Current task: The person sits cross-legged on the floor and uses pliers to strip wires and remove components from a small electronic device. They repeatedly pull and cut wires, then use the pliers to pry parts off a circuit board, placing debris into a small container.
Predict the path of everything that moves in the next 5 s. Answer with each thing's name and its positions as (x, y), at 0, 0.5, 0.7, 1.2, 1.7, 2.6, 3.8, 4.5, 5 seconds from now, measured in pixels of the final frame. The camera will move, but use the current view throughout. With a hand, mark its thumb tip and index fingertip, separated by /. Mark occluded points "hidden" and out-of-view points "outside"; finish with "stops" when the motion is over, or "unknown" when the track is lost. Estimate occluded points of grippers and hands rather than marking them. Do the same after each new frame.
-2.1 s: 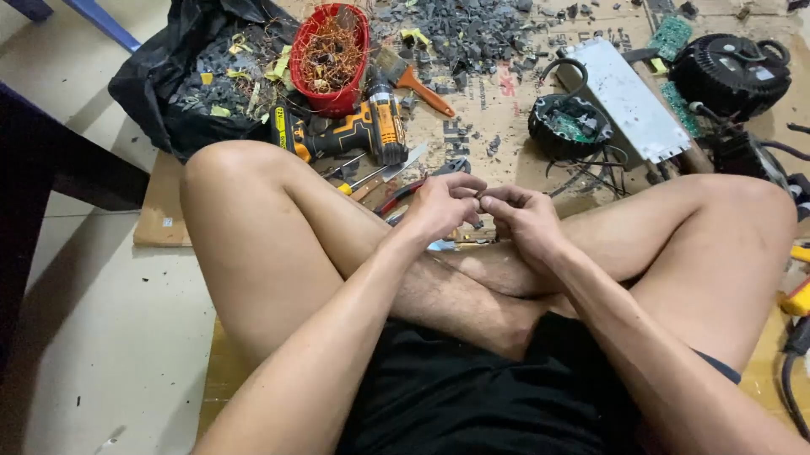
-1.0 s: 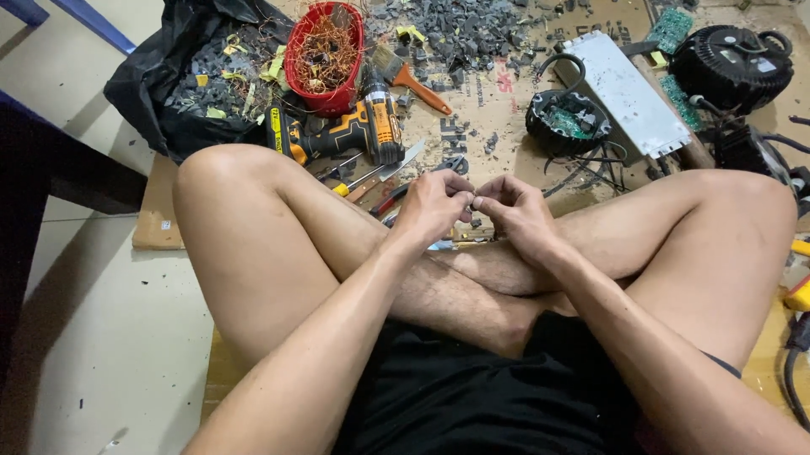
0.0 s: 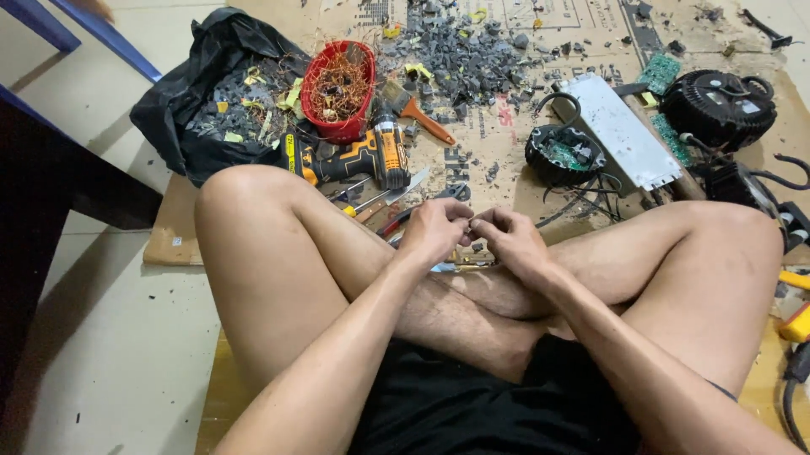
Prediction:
left hand: (466, 226)/(475, 221) (468, 230)/(474, 218) (466, 232)/(476, 222) (464, 233)/(471, 224) (465, 227)/(463, 221) (467, 231)/(467, 238) (467, 231)/(465, 234) (473, 228)/(472, 230) (478, 226)/(479, 227)
right hand: (474, 225)/(472, 230) (476, 220)/(476, 229) (477, 225)/(478, 233) (478, 225)/(476, 226) (475, 232)/(474, 231) (472, 237)/(477, 242) (473, 233)/(481, 237) (477, 230)/(486, 235) (482, 226)/(490, 230)

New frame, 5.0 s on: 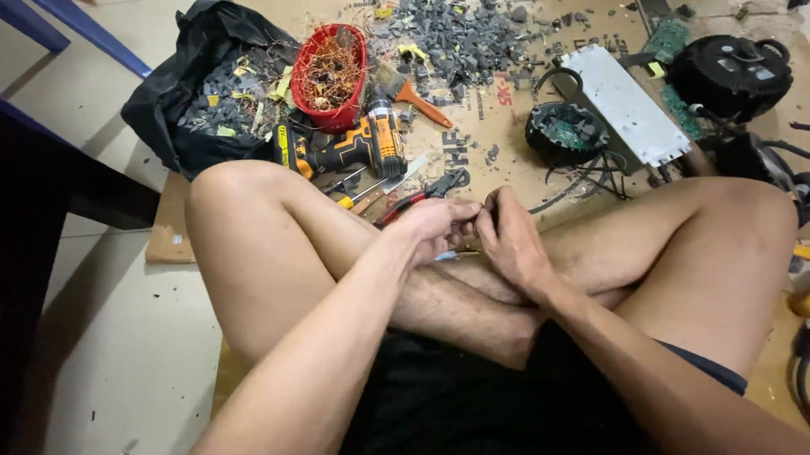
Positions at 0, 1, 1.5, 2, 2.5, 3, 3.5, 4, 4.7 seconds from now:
left hand: (477, 208)/(479, 210) (476, 212)/(476, 202) (471, 220)/(479, 215) (474, 220)/(480, 212) (475, 218)/(475, 213) (471, 219)/(474, 215) (476, 214)/(474, 207) (476, 207)/(473, 205) (465, 201)/(467, 190)
right hand: (481, 209)/(489, 212) (488, 202)/(482, 212) (485, 208)/(482, 221) (486, 210)/(482, 221) (482, 212)/(481, 218) (482, 213)/(481, 222) (485, 208)/(483, 218) (486, 205)/(476, 194) (482, 199)/(479, 199)

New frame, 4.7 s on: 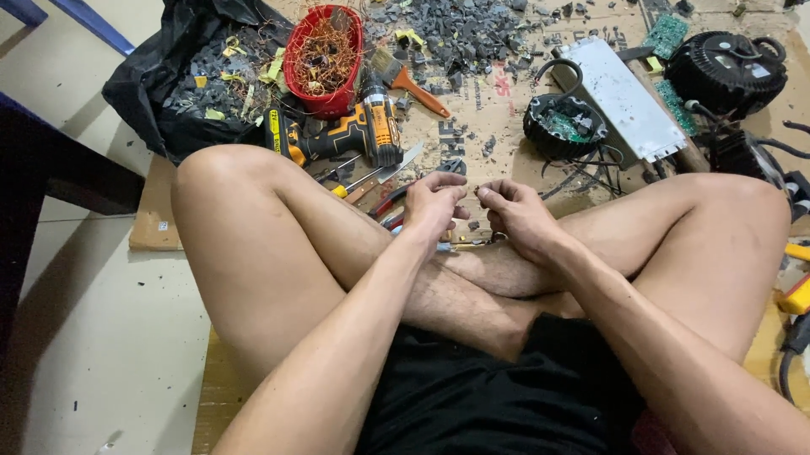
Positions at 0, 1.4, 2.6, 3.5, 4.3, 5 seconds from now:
red-handled pliers: (413, 188) (413, 188) (450, 191) (453, 187) (448, 185) (464, 162)
small copper-wound coil: (480, 192) (483, 199) (497, 186) (503, 185) (489, 190) (465, 231)
left hand: (463, 193)/(465, 182) (475, 206)/(475, 204) (428, 210)/(435, 196) (442, 191)/(436, 178) (434, 183)/(444, 172) (467, 188)/(451, 174)
right hand: (481, 192)/(477, 192) (483, 197)/(486, 204) (496, 183)/(491, 187) (507, 172)/(497, 188) (491, 190)/(499, 195) (467, 227)/(460, 210)

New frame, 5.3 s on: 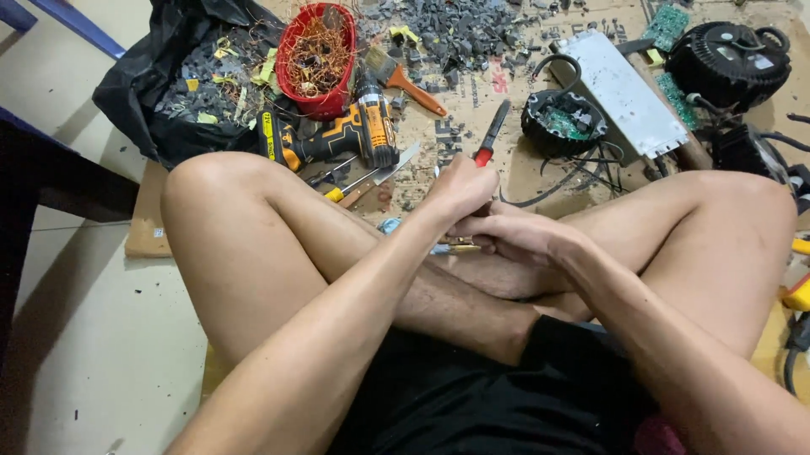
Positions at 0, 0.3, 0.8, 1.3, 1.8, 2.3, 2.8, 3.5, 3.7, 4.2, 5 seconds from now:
red-handled pliers: (483, 154) (489, 149) (494, 139) (502, 145) (466, 174) (454, 184) (457, 182) (444, 181) (417, 168) (386, 191) (386, 191)
small copper-wound coil: hidden hidden hidden hidden (475, 196) (497, 185) (508, 183) (484, 186) (497, 183) (471, 195) (515, 181)
left hand: (498, 184)/(482, 176) (497, 184)/(485, 171) (498, 176)/(496, 165) (493, 176)/(493, 175) (458, 193)/(448, 184) (430, 203)/(437, 181) (431, 201)/(443, 174) (421, 195)/(437, 168) (405, 190)/(410, 155) (461, 203)/(472, 196) (434, 186)/(437, 177)
right hand: (454, 233)/(454, 215) (461, 229)/(462, 225) (427, 219)/(447, 207) (428, 226)/(433, 242) (490, 199)/(469, 194) (497, 181)/(486, 186) (517, 169)/(496, 188) (486, 180)/(496, 190) (499, 174)/(498, 182) (470, 193)/(474, 203) (510, 176)/(522, 180)

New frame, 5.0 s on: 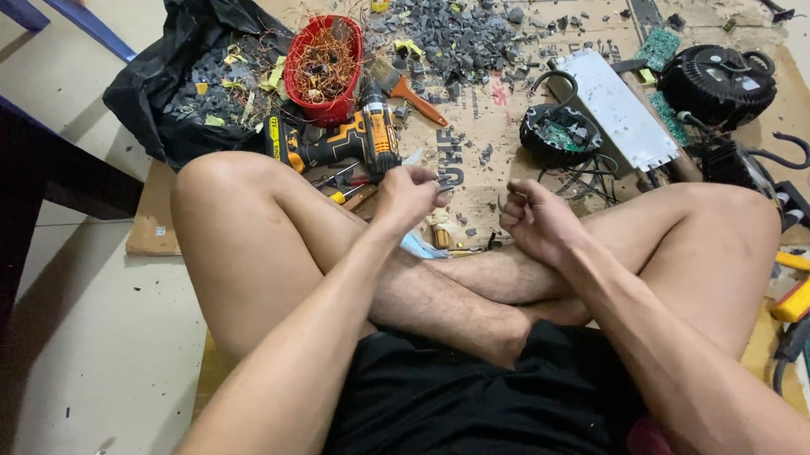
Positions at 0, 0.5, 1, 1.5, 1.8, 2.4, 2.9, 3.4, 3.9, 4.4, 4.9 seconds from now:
small copper-wound coil: (513, 187) (476, 196) (475, 200) (468, 204) (466, 210) (479, 198) (513, 184) (455, 205) (460, 204) (465, 202) (470, 200)
left hand: (435, 191)/(437, 183) (459, 201)/(460, 190) (466, 205)/(467, 196) (460, 214)/(462, 207) (462, 218)/(462, 220) (462, 207)/(458, 209) (437, 181)/(441, 191) (444, 185)/(443, 187) (310, 41)/(330, 52) (454, 189)/(445, 190) (449, 209)/(458, 198)
right hand: (508, 182)/(519, 186) (478, 197)/(478, 194) (476, 200)/(472, 199) (471, 200)/(474, 207) (469, 213)/(470, 207) (478, 195)/(480, 202) (519, 172)/(510, 182) (458, 212)/(452, 212) (458, 213)/(462, 213) (456, 215)/(469, 214) (472, 200)/(476, 211)

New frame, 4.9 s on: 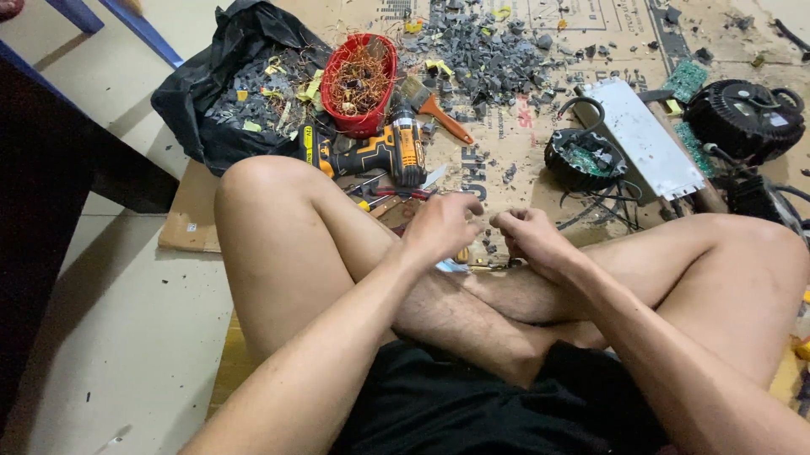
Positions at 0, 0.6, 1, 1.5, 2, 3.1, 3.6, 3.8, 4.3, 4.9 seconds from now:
small copper-wound coil: (494, 220) (511, 217) (515, 216) (499, 222) (481, 237) (497, 226) (506, 218) (505, 221) (515, 216) (491, 230)
left hand: (472, 227)/(481, 217) (478, 231)/(473, 236) (396, 118)/(386, 123) (426, 189)/(426, 181) (481, 229)/(479, 218) (486, 235)/(491, 232) (494, 221)/(493, 216) (486, 218)/(483, 214) (488, 234)/(491, 232) (480, 222)/(480, 224)
right hand: (495, 220)/(498, 231) (513, 216)/(513, 228) (515, 216)/(515, 220) (497, 228)/(496, 225) (482, 247)/(487, 238) (501, 227)/(498, 230) (509, 221)/(504, 222) (507, 227)/(504, 228) (513, 220)/(512, 222) (492, 230)/(494, 242)

